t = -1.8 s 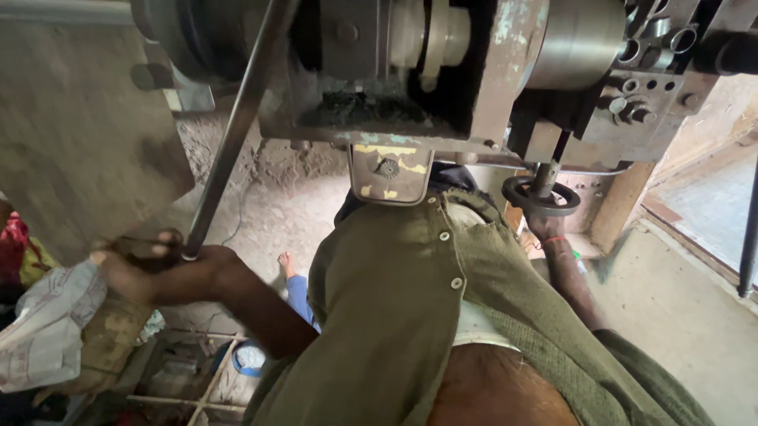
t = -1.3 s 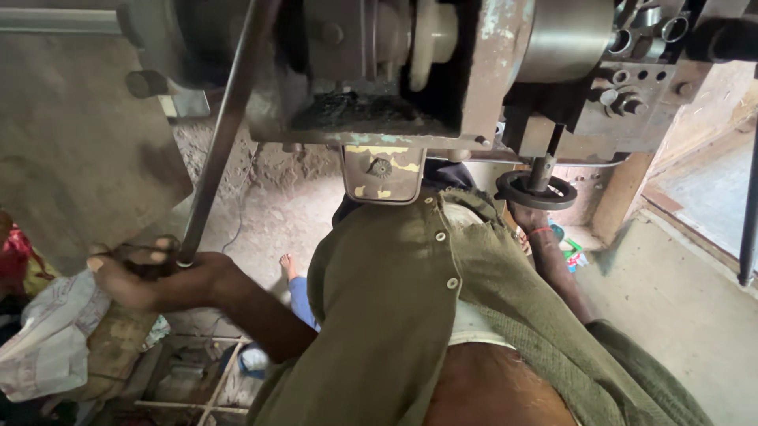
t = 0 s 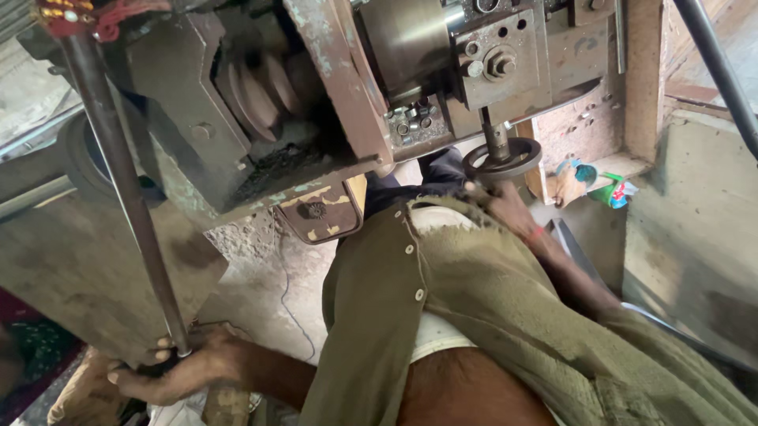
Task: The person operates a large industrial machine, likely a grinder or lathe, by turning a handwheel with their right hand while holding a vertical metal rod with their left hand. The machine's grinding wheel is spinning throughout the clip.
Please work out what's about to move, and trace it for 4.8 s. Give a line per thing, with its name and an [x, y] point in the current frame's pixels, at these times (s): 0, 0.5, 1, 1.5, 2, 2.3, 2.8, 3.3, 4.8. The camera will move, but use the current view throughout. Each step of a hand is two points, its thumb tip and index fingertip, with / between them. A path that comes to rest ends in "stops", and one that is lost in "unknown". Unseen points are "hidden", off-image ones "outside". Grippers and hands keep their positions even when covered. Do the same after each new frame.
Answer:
black metal handwheel: [501, 160] [505, 167] [502, 169] [513, 181] [500, 168] [500, 172] [500, 169] [503, 168] [509, 164]
long steel lever rod: [128, 189] [121, 151] [119, 151] [153, 147] [127, 162] [141, 167] [131, 163] [134, 161] [162, 182]
left hand: [127, 376]/[121, 353] [93, 352]/[101, 326] [95, 354]/[106, 325] [91, 328]/[87, 298] [132, 312]/[81, 351] [149, 312]/[109, 350] [83, 352]/[89, 328] [86, 351]/[86, 327] [166, 316]/[115, 363]
right hand: [477, 190]/[476, 186] [562, 164]/[522, 185] [567, 160]/[536, 193] [484, 194]/[487, 188] [471, 193]/[468, 182] [491, 176]/[483, 173] [483, 183]/[485, 171] [560, 162]/[522, 168] [513, 175]/[498, 165]

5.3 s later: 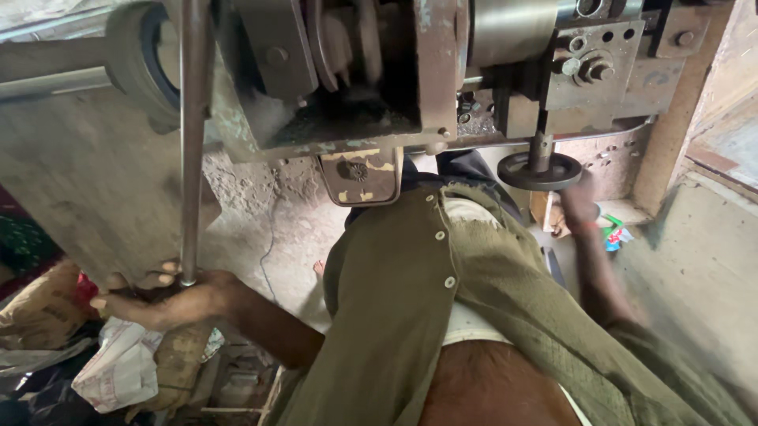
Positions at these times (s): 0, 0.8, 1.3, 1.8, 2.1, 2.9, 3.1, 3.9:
black metal handwheel: [539, 170] [536, 172] [543, 178] [511, 166] [518, 169] [530, 176] [526, 171] [516, 173]
long steel lever rod: [192, 130] [192, 134] [205, 128] [154, 131] [158, 116] [170, 112] [167, 110] [150, 109]
left hand: [135, 298]/[93, 291] [145, 278]/[102, 303] [167, 260]/[120, 295] [152, 288]/[100, 342] [150, 278]/[86, 328] [140, 269]/[77, 305] [152, 265]/[90, 308] [70, 307]/[77, 270]
right hand: [552, 174]/[545, 167] [608, 169]/[556, 166] [508, 185]/[503, 187] [483, 183]/[470, 176] [487, 185]/[485, 177] [592, 171]/[550, 173] [595, 171]/[550, 183] [536, 187]/[528, 188]

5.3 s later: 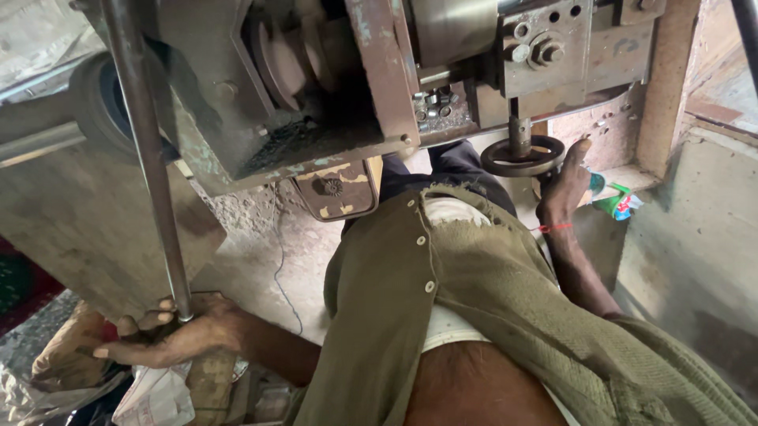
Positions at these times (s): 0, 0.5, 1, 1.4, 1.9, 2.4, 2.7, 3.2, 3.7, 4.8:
left hand: [99, 352]/[99, 319] [100, 349]/[109, 313] [100, 346]/[102, 310] [94, 354]/[119, 316] [98, 353]/[122, 322] [104, 354]/[89, 331] [98, 352]/[115, 315] [89, 352]/[107, 317] [111, 354]/[102, 326] [88, 353]/[104, 310]
right hand: [589, 143]/[549, 159] [537, 158]/[529, 178] [508, 196]/[500, 192] [499, 174]/[484, 160] [505, 171]/[499, 175] [593, 143]/[556, 170] [590, 139]/[554, 173] [550, 173]/[537, 175] [511, 167]/[501, 163] [591, 139]/[545, 153]

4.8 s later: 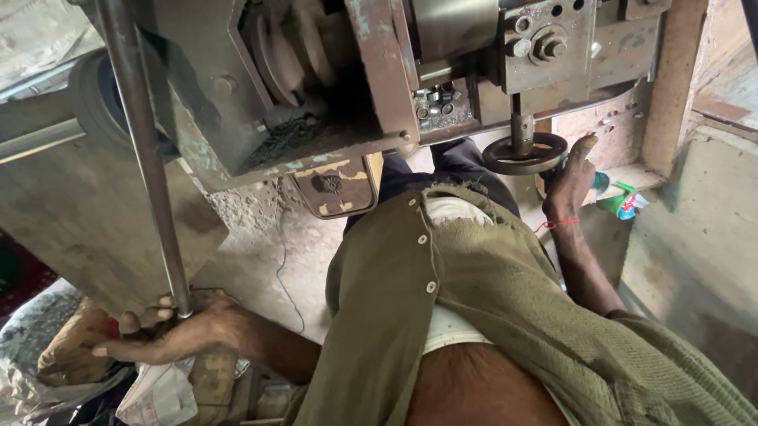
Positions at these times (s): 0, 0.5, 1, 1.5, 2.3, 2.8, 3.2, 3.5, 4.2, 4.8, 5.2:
long steel lever rod: [146, 149] [148, 154] [160, 156] [151, 149] [157, 153] [159, 151] [153, 149] [156, 146] [151, 147] stops
left hand: [90, 347]/[106, 305] [102, 348]/[112, 305] [128, 353]/[126, 316] [101, 351]/[80, 329] [123, 347]/[120, 311] [107, 349]/[113, 303] [102, 346]/[85, 318] [137, 335]/[117, 330] [99, 349]/[99, 322] [93, 354]/[126, 317] [94, 352]/[119, 311]
right hand: [597, 137]/[550, 152] [477, 167]/[482, 164] [506, 162]/[488, 155] [545, 161]/[535, 154] [596, 138]/[557, 171] [497, 170]/[500, 169] [499, 188]/[495, 187] [517, 169]/[498, 154] [565, 150]/[535, 157] [597, 137]/[556, 165] [491, 170]/[491, 164]

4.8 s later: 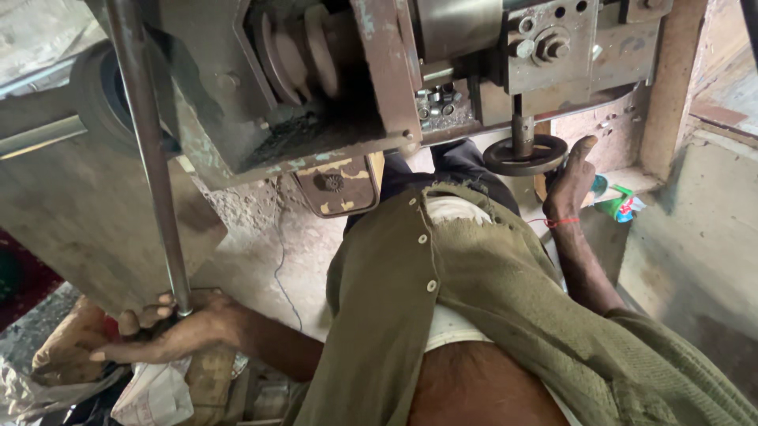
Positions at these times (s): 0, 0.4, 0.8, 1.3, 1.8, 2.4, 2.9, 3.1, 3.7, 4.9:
left hand: [91, 352]/[125, 315] [92, 350]/[117, 309] [99, 346]/[87, 322] [88, 350]/[112, 315] [93, 348]/[133, 317] [100, 347]/[83, 324] [95, 344]/[95, 305] [94, 345]/[133, 312] [99, 347]/[78, 319] [110, 346]/[110, 310]
right hand: [595, 139]/[554, 166] [490, 171]/[490, 165] [501, 186]/[498, 189] [486, 178]/[488, 171] [543, 153]/[526, 181] [594, 138]/[547, 155] [513, 161]/[508, 155] [529, 188]/[521, 186] [528, 185]/[518, 176] [548, 156]/[528, 171]

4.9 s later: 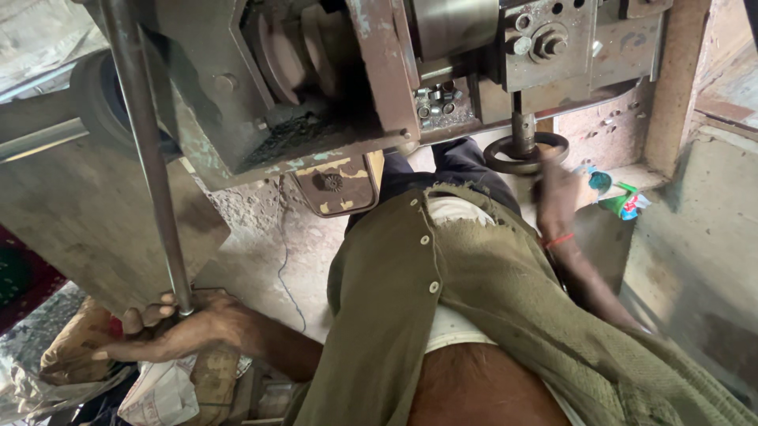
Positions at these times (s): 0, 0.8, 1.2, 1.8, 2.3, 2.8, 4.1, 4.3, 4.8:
left hand: [114, 349]/[113, 314] [110, 353]/[132, 315] [90, 354]/[91, 309] [103, 352]/[85, 327] [101, 345]/[104, 306] [96, 344]/[107, 302] [104, 352]/[88, 328] [105, 353]/[85, 326] [109, 350]/[93, 325]
right hand: [549, 156]/[529, 170] [524, 164]/[500, 156] [542, 147]/[531, 143] [594, 138]/[552, 148] [547, 151]/[529, 161] [521, 186]/[517, 180] [603, 138]/[559, 157] [602, 138]/[566, 173] [496, 152]/[500, 142]

